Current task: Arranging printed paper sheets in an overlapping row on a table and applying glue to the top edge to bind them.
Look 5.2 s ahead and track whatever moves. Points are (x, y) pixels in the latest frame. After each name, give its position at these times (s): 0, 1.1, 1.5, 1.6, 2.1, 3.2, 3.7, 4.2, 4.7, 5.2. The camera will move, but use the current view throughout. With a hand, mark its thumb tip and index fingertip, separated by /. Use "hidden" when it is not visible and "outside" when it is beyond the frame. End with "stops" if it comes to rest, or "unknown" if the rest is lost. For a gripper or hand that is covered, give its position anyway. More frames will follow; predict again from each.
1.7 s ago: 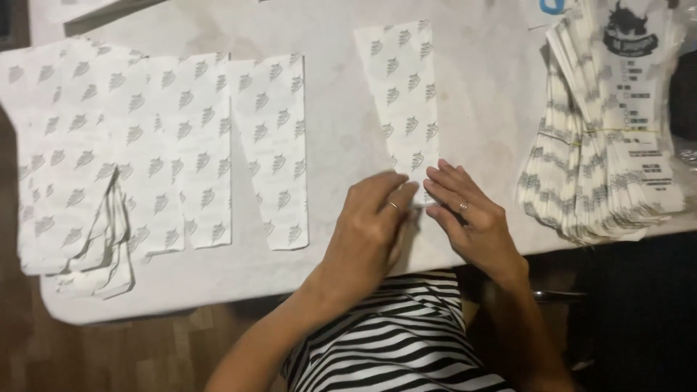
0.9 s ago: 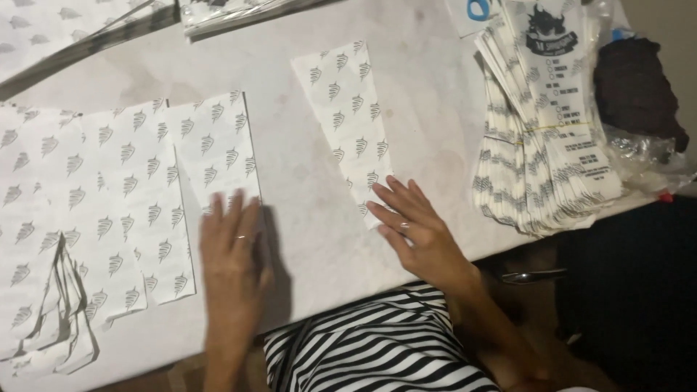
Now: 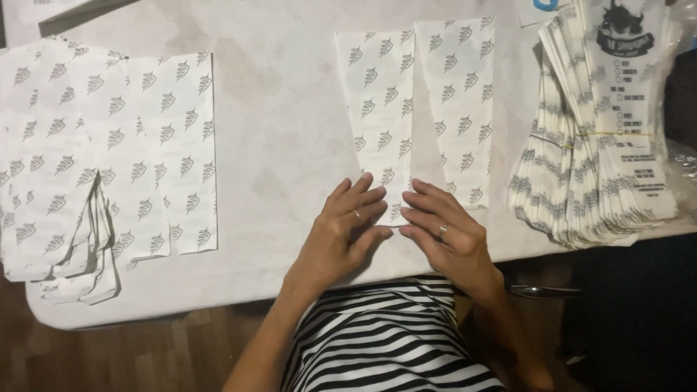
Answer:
printed paper sleeve: (460, 111) (474, 113) stops
printed paper sleeve: (379, 125) (408, 113) stops
printed paper sleeve: (185, 150) (185, 150) (185, 150) (185, 150) (315, 118) (350, 121) (350, 119) (359, 121) (358, 129) (358, 129)
printed paper sleeve: (137, 156) (137, 156) (137, 156) (137, 156) (137, 156) (137, 156) (137, 156) (137, 156) (137, 155) (299, 114)
left hand: (394, 227)/(389, 203) (419, 213)/(425, 184) (381, 207)/(384, 173) (291, 196)/(295, 157) (318, 196)/(315, 144) (381, 215)/(374, 205) (373, 213)/(374, 198) (374, 216)/(380, 193) (182, 222)/(158, 172) (323, 185)/(321, 144)
right hand: (400, 226)/(400, 211) (468, 201)/(469, 181) (460, 203)/(464, 181) (441, 208)/(445, 181) (405, 209)/(402, 184) (379, 218)/(383, 213) (393, 206)/(383, 204) (417, 208)/(417, 188) (386, 215)/(378, 200) (389, 217)/(380, 199)

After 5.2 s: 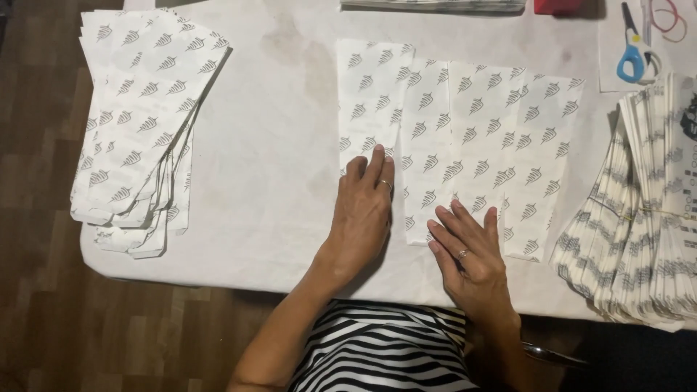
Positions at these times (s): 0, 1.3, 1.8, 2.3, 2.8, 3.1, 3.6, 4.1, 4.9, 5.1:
printed paper sleeve: (370, 125) (379, 146) (394, 152) stops
printed paper sleeve: hidden hidden (153, 106) (348, 136) (350, 142) (349, 143) (347, 143) (340, 149) stops
left hand: (375, 197)/(384, 158) (362, 235)/(369, 230) (195, 161)/(131, 145) (338, 206)/(333, 179) (332, 249)/(331, 229) (333, 248)/(334, 233) (334, 238)/(330, 229) (219, 202)/(203, 186) (316, 217)/(308, 196) (313, 221)/(308, 198)
right hand: (435, 242)/(432, 224) (380, 243)/(383, 235) (394, 247)/(381, 225) (399, 246)/(385, 224) (341, 251)/(340, 236) (337, 252)/(343, 239) (339, 242)/(343, 239) (339, 243)/(336, 234) (343, 244)/(333, 233) (348, 244)/(336, 235)

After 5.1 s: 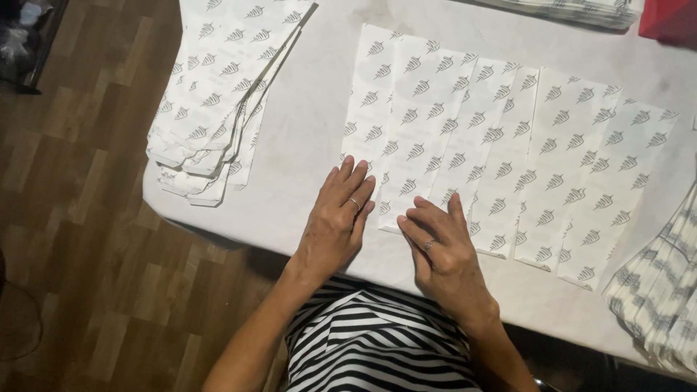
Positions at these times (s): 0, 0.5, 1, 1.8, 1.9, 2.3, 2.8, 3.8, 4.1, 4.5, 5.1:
printed paper sleeve: hidden hidden hidden hidden (234, 70) (238, 56) (334, 102) (332, 115) stops
left hand: (375, 201)/(374, 178) (353, 227)/(356, 202) (354, 218)/(353, 207) (275, 168)/(281, 149) (240, 134)/(215, 110) (213, 120)/(213, 119) (324, 172)/(314, 176) (307, 221)/(308, 201) (307, 210)/(307, 203) (306, 205)/(304, 202) (296, 199)/(302, 193)
right hand: (406, 231)/(397, 219) (360, 229)/(363, 212) (354, 222)/(361, 218) (362, 221)/(362, 214) (363, 222)/(362, 214) (362, 221)/(360, 211) (361, 221)/(359, 211) (308, 218)/(315, 211) (310, 213)/(320, 212) (312, 210)/(322, 211) (316, 212)/(320, 210)

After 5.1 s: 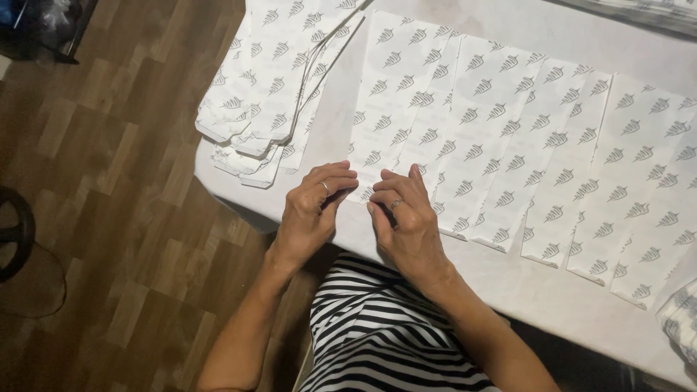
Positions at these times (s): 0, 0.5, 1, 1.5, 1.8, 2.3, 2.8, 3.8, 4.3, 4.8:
printed paper sleeve: hidden (292, 47) (352, 80) (343, 88) (345, 92) (347, 92) (348, 92) (361, 96) stops
left hand: (349, 188)/(357, 182) (282, 118)/(273, 110) (350, 164)/(335, 155) (318, 186)/(321, 163) (312, 193)/(314, 174) (311, 188)/(311, 176) (316, 180)/(310, 174) (321, 177)/(339, 175) (472, 244)/(491, 234) (552, 295)/(575, 285)
right hand: (367, 203)/(371, 202) (366, 204)/(370, 201) (367, 202)/(365, 192) (352, 194)/(348, 181) (316, 194)/(324, 185) (317, 192)/(328, 192) (319, 184)/(330, 186) (507, 219)/(518, 201) outside/(695, 221) outside

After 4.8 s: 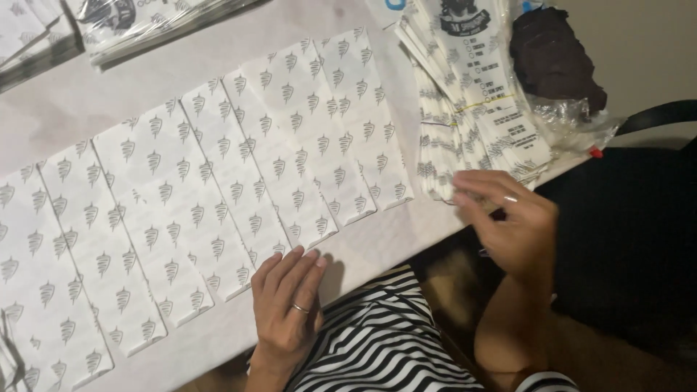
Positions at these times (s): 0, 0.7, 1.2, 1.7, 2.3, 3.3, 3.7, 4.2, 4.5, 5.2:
white glue bottle with red tip: (574, 144) (574, 144) (559, 156) (659, 210) (447, 184) (437, 186) (463, 184) (463, 181) (443, 187) (423, 194)
left hand: (312, 287)/(321, 262) (346, 230)/(357, 212) (379, 185)/(385, 192) (393, 207)/(384, 193) (394, 212)/(388, 179) (397, 218)/(387, 179) (394, 199)/(387, 183) (378, 193)/(389, 178) (375, 200)/(387, 179) (352, 218)/(348, 210)
right hand: (457, 191)/(457, 182) (603, 130)/(604, 119) (571, 153)/(586, 132) (677, 213)/(664, 190) (440, 202)/(461, 175) (433, 196)/(447, 189) (459, 188)/(474, 175) (454, 187)/(469, 177) (439, 193)/(455, 179) (422, 202)/(439, 185)

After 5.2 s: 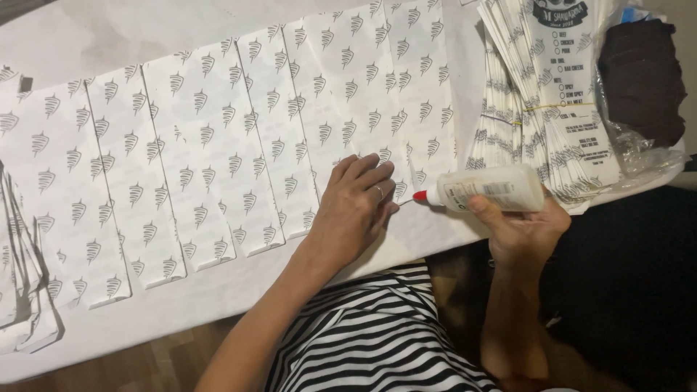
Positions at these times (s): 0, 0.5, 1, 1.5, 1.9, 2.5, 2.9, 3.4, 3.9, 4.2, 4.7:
white glue bottle with red tip: (486, 189) (460, 193) (449, 193) (448, 194) (494, 194) (407, 200) (436, 191) (402, 199) (399, 198) (443, 191) (366, 208)
left hand: (393, 200)/(391, 191) (397, 216)/(392, 185) (387, 193)/(393, 185) (387, 189)/(392, 185) (370, 194)/(380, 182) (354, 229)/(349, 199) (353, 217)/(348, 198) (340, 206)/(347, 199) (340, 206)/(347, 199) (336, 208)/(342, 200) (302, 243)/(296, 218)
right hand: (471, 198)/(493, 184) (446, 206)/(463, 187) (436, 207)/(451, 187) (431, 207)/(448, 184) (480, 193)/(491, 188) (391, 215)/(405, 194) (422, 207)/(437, 186) (387, 219)/(402, 194) (382, 214)/(398, 188) (434, 196)/(444, 186) (356, 226)/(367, 204)

